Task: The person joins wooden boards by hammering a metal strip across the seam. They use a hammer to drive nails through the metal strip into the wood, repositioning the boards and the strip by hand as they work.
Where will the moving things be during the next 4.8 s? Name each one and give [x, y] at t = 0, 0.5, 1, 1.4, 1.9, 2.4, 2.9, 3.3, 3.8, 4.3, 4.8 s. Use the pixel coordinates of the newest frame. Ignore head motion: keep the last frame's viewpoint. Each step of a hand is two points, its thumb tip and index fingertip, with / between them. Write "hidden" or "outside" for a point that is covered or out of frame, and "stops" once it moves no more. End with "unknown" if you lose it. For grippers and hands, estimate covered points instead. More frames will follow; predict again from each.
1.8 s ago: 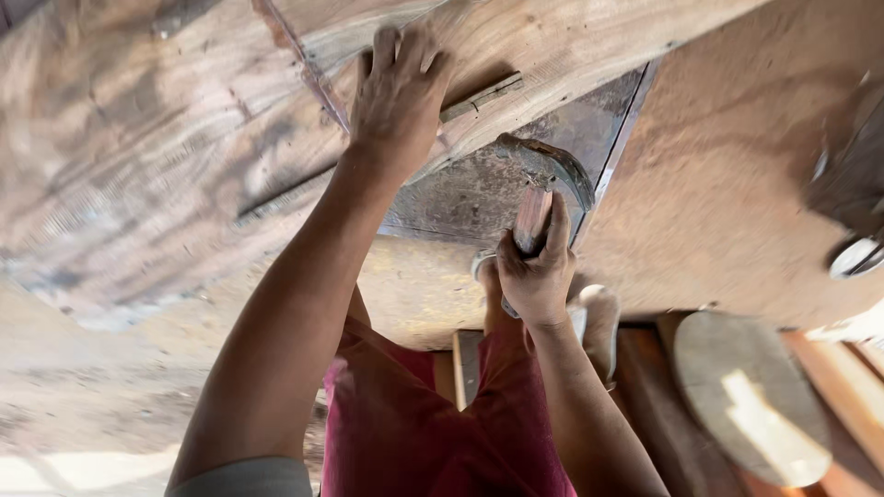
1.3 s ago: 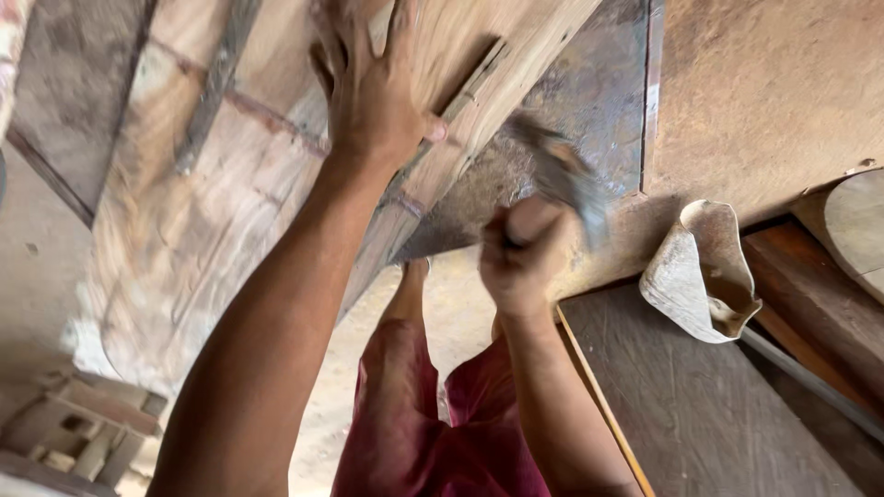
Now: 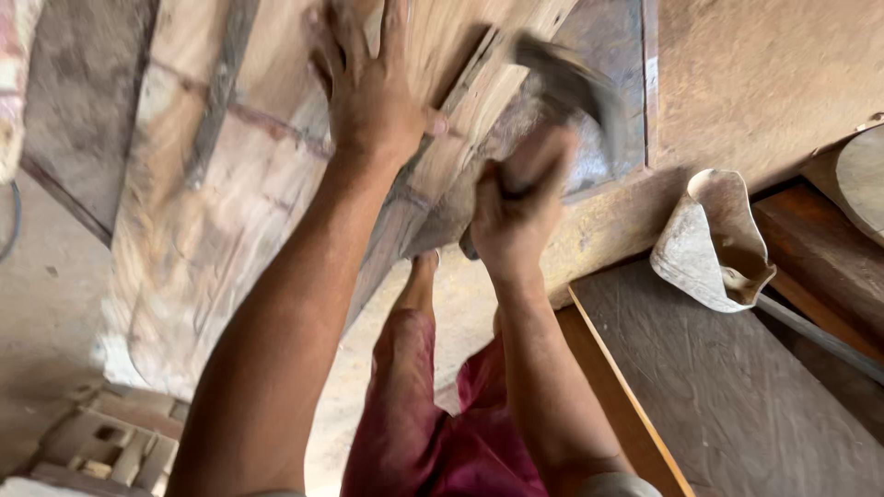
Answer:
claw hammer with wooden handle: [544, 138] [522, 189] [478, 197] [478, 192] [518, 144] [585, 150] [553, 136] [490, 161] [490, 170] [490, 129] [540, 126]
joined wooden boards with nailed strips: [290, 135] [273, 138] [275, 139] [280, 141] [264, 134] [273, 143] [272, 144] [271, 138] [265, 147] [271, 133] [282, 138]
left hand: [444, 130]/outside [435, 120]/outside [407, 135]/outside [373, 117]/outside [399, 155]/[373, 10] [400, 166]/[381, 30] [409, 168]/[368, 25] [416, 156]/[348, 9] [408, 152]/[349, 13] [415, 159]/[363, 24] [412, 147]/[353, 4]
right hand: [488, 187]/[549, 143] [500, 206]/[568, 184] [515, 194]/[499, 159] [508, 161]/[508, 160] [560, 167]/[550, 135] [576, 167]/[602, 131] [555, 175]/[580, 111] [460, 203]/[497, 151] [523, 172]/[531, 135] [529, 141]/[507, 100] [504, 177]/[552, 109]

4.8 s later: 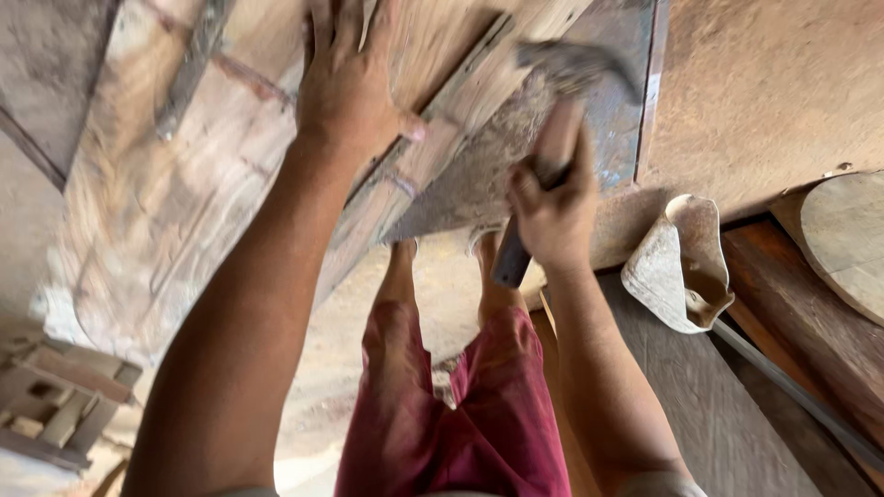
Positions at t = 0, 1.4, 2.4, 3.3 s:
claw hammer with wooden handle: [559, 131] [558, 150] [511, 212] [506, 170]
joined wooden boards with nailed strips: [283, 110] [273, 133] [288, 143] [254, 151]
left hand: [417, 134]/outside [412, 150]/[382, 35] [287, 270]/[284, 258] [281, 315]/[234, 268]
right hand: [512, 176]/[565, 114] [541, 184]/[593, 122] [492, 204]/[494, 170] [411, 194]/[410, 187]

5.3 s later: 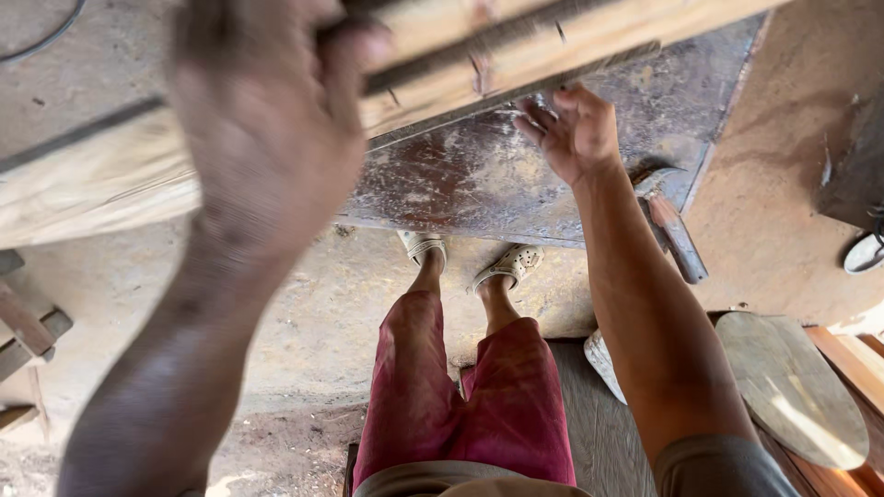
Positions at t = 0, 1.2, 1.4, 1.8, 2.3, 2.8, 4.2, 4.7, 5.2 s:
joined wooden boards with nailed strips: [442, 69] [433, 155] [432, 158] [432, 166] [432, 160] [468, 176] [473, 177] [400, 152] hidden
left hand: [367, 42]/[337, 42] [400, 189]/[375, 180] [399, 188]/[376, 179] [397, 233]/[395, 219] [421, 243]/[445, 207] [391, 233]/[449, 194] [422, 222]/[453, 203] [312, 152]/[306, 138] [544, 187]/[542, 182]
right hand: [554, 93]/[551, 72] [557, 153]/[569, 145] [554, 154]/[565, 149] [563, 190]/[562, 185] [567, 204]/[564, 199] [570, 193]/[561, 188] [570, 175]/[562, 176] [709, 256]/[696, 259] [513, 261]/[510, 261]

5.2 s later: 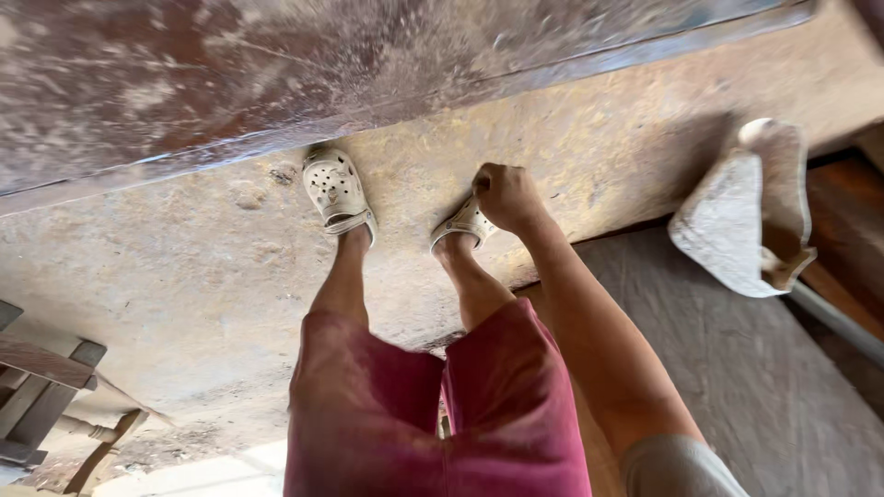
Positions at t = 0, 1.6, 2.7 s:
left hand: [412, 61]/[412, 53] [89, 99]/[81, 120] outside
right hand: [477, 181]/[475, 180] [748, 47]/outside [345, 278]/[321, 224]

